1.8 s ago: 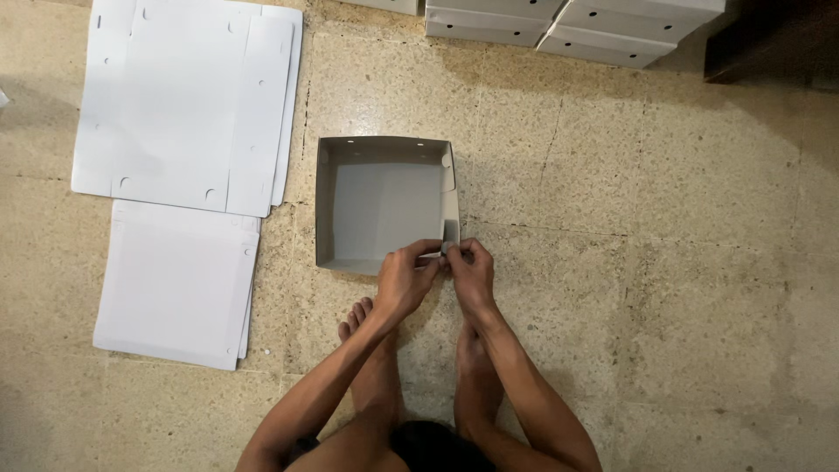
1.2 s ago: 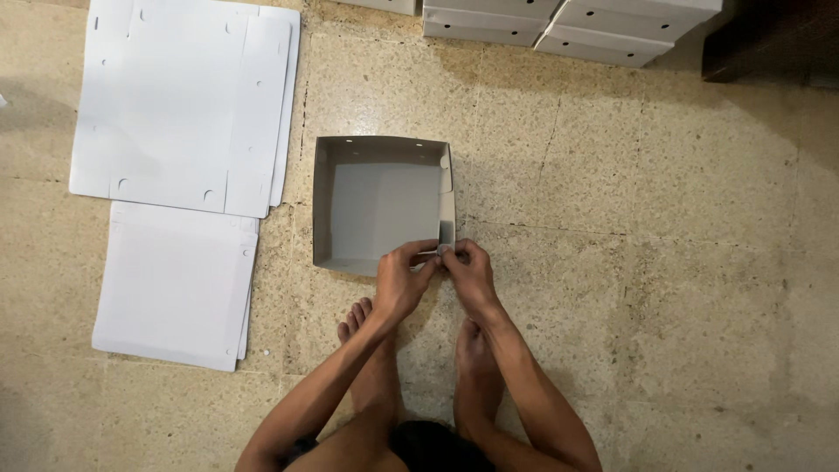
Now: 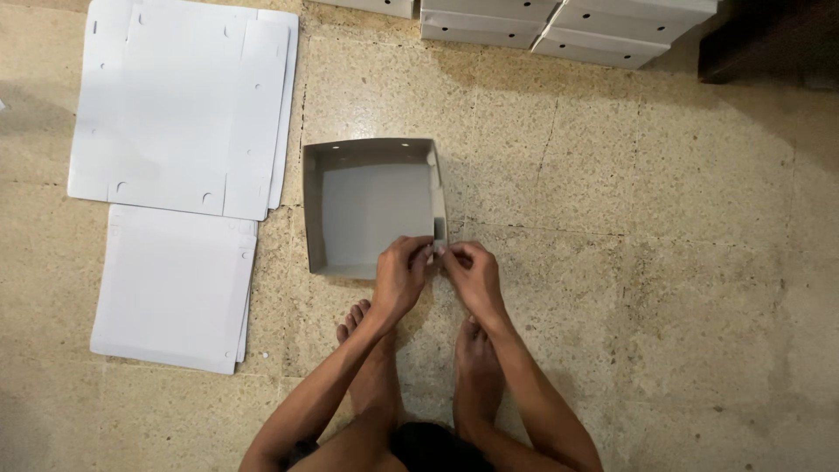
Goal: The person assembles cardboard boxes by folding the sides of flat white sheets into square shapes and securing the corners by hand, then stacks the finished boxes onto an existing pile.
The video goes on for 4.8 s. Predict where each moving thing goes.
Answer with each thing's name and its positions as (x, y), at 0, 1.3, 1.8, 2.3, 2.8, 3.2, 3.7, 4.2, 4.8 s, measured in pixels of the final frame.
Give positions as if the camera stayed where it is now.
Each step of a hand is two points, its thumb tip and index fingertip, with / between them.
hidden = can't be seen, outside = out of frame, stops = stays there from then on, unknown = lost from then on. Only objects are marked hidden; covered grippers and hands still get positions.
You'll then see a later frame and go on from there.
deep open cardboard box: (376, 208) (381, 207) (416, 236) (439, 249) (444, 254) (445, 246) (437, 196) (437, 183) (439, 182)
left hand: (426, 247)/(433, 239) (434, 245)/(438, 243) (373, 268)/(336, 218) (376, 281)/(372, 226) (374, 287)/(382, 235) (384, 271)/(381, 235) (388, 244)/(362, 207) (401, 244)/(379, 208) (403, 239)/(380, 207)
right hand: (439, 248)/(440, 255) (435, 254)/(444, 255) (474, 274)/(486, 289) (489, 289)/(493, 311) (487, 299)/(495, 322) (487, 289)/(488, 322) (470, 273)/(520, 227) (474, 239)/(493, 211) (471, 241)/(495, 213)

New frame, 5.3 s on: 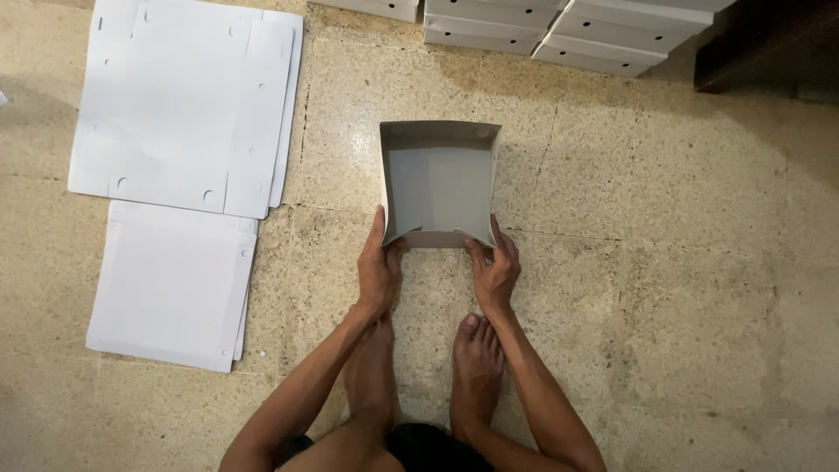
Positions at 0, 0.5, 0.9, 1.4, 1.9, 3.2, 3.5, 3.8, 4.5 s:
deep open cardboard box: (439, 185) (442, 182) (433, 180) (420, 182) (423, 180) (430, 122) (435, 114) (440, 110) (430, 168)
left hand: (402, 240)/(382, 208) (395, 242)/(374, 207) (380, 237)/(342, 211) (410, 256)/(360, 207) (406, 247)/(364, 202) (436, 235)/(369, 191) (390, 178)/(350, 153) (395, 132)/(348, 121) (378, 228)/(365, 194)
right hand: (469, 242)/(494, 217) (472, 246)/(506, 219) (435, 283)/(465, 255) (465, 243)/(483, 196) (470, 246)/(482, 214) (526, 95)/(535, 79) (493, 98)/(519, 52) (501, 117)/(527, 75) (461, 238)/(481, 205)

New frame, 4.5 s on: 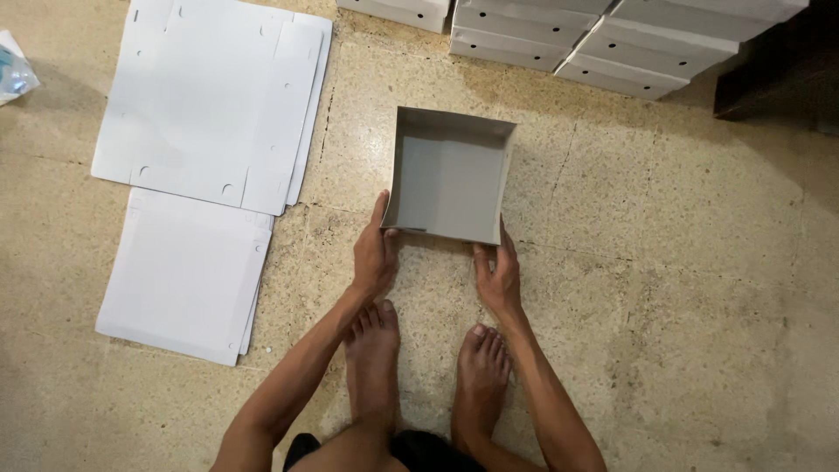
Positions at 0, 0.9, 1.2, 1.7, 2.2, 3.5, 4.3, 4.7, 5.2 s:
deep open cardboard box: (450, 176) (451, 160) (456, 156) (456, 156) (456, 156) (456, 156) (373, 137) (361, 138) (362, 139)
white and grey cardboard lid sheet: (184, 274) (184, 274) (184, 274) (176, 276) (162, 291) (457, 281) (490, 263) (486, 259) (487, 251)
left hand: (395, 231)/(384, 196) (384, 216)/(354, 186) (298, 236)/(285, 216) (261, 249)/(254, 224) (238, 254)/(227, 251) (375, 201)/(374, 202) (310, 162)/(315, 123) (296, 148)/(286, 120) (423, 251)/(424, 229)
right hand: (477, 246)/(498, 215) (474, 239)/(508, 209) (480, 264)/(514, 236) (479, 268)/(504, 240) (477, 270)/(502, 240) (522, 270)/(516, 284) (544, 252)/(538, 262) (541, 247)/(533, 249) (539, 237)/(531, 248)

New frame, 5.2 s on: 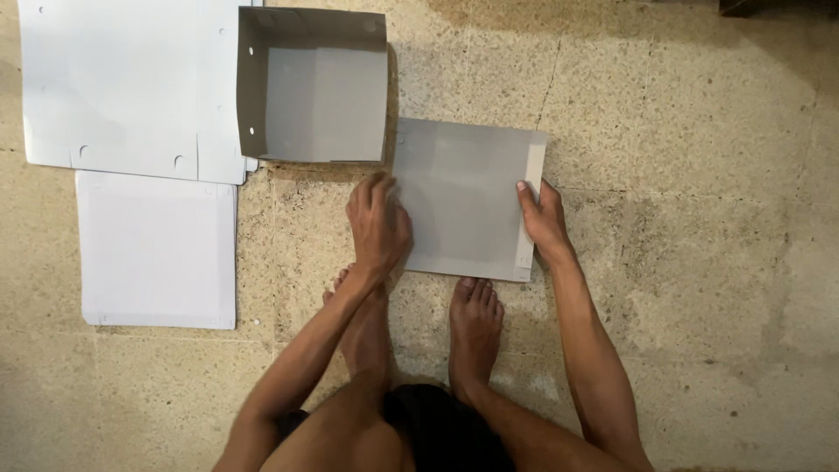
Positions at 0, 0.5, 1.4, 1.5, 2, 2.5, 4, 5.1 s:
left hand: (397, 206)/(395, 183) (404, 182)/(397, 171) (514, 148)/(531, 126) (521, 152)/(539, 128) (526, 141)/(531, 142) (528, 139)/(528, 144) (521, 152)/(521, 150) (524, 155)/(526, 148)
right hand: (520, 178)/(512, 192) (530, 175)/(538, 166) (528, 166)/(536, 163) (537, 162)/(535, 162) (544, 164)/(536, 166) (540, 165)/(535, 166) (526, 151)/(521, 151) (526, 149)/(524, 152)

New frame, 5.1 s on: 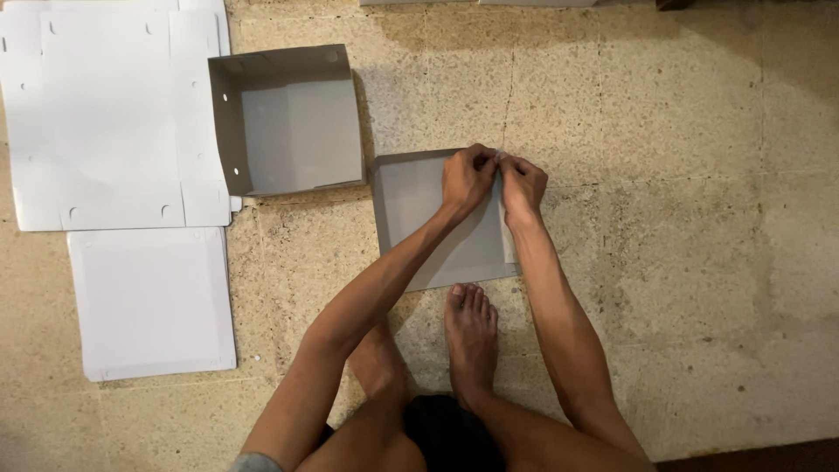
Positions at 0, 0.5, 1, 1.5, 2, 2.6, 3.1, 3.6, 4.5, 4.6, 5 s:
white and grey cardboard lid sheet: (446, 219) (446, 220) (445, 219) (452, 205) (463, 158) (464, 144) (470, 140) (458, 133) (444, 118) stops
left hand: (496, 161)/(497, 153) (496, 156)/(499, 155) (492, 166)/(492, 165) (481, 194)/(483, 191) (493, 191)/(484, 170) (480, 210)/(481, 203) (503, 225)/(493, 206) (499, 211)/(490, 213) (471, 199)/(474, 199) stops
right hand: (498, 155)/(498, 157) (500, 154)/(494, 158) (497, 155)/(497, 156) (512, 159)/(511, 161) (494, 232)/(501, 235) (520, 223)/(512, 227) (524, 202)/(521, 206) (503, 207)/(496, 216) (483, 201)/(479, 198) (478, 198)/(474, 196) (475, 196)/(472, 193)

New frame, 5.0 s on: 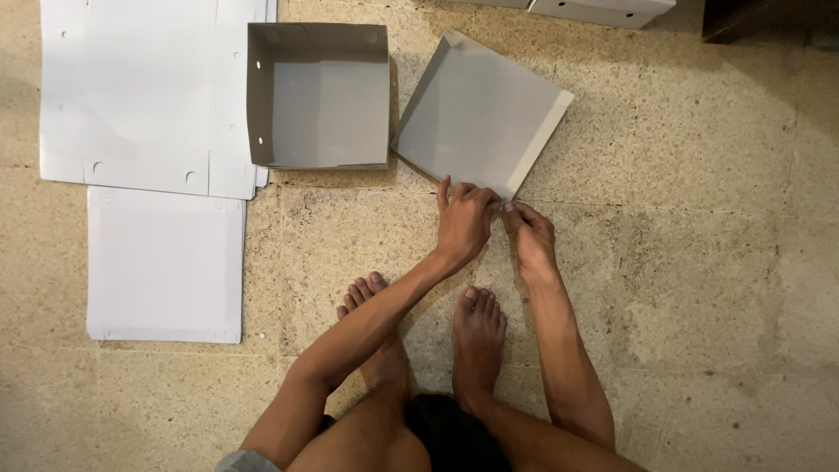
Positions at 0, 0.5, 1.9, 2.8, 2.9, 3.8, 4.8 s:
white and grey cardboard lid sheet: (481, 118) (480, 123) (477, 119) (482, 147) (485, 153) (495, 176) (493, 172)
left hand: (496, 204)/(497, 202) (491, 209)/(495, 208) (490, 210)/(490, 207) (450, 235)/(449, 231) (443, 234)/(444, 226) (430, 228)/(435, 216) (431, 233)/(430, 224)
right hand: (503, 203)/(500, 199) (497, 207)/(493, 208) (498, 217)/(487, 205) (455, 237)/(451, 223) (450, 238)/(443, 227) (440, 230)/(439, 230) (443, 232)/(441, 231)

